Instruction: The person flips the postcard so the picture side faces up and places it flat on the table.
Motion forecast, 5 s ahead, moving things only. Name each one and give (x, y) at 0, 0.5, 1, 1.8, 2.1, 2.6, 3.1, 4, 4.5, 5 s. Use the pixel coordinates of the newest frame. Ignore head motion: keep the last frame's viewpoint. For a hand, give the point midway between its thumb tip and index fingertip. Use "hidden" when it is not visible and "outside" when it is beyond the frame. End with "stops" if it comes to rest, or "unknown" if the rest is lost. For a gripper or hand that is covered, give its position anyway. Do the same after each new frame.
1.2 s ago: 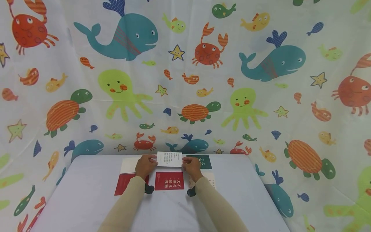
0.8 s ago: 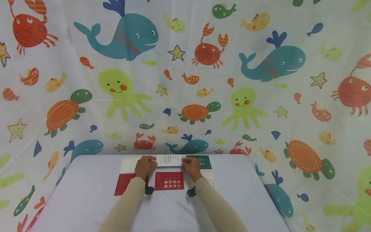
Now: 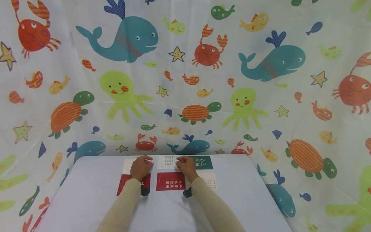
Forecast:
left hand: (148, 163) (142, 163) (134, 164) (121, 166) (118, 167) stops
right hand: (173, 161) (166, 162) (158, 164) (151, 166) (149, 167) (144, 168) (144, 168) (143, 167) (144, 166) (145, 164)

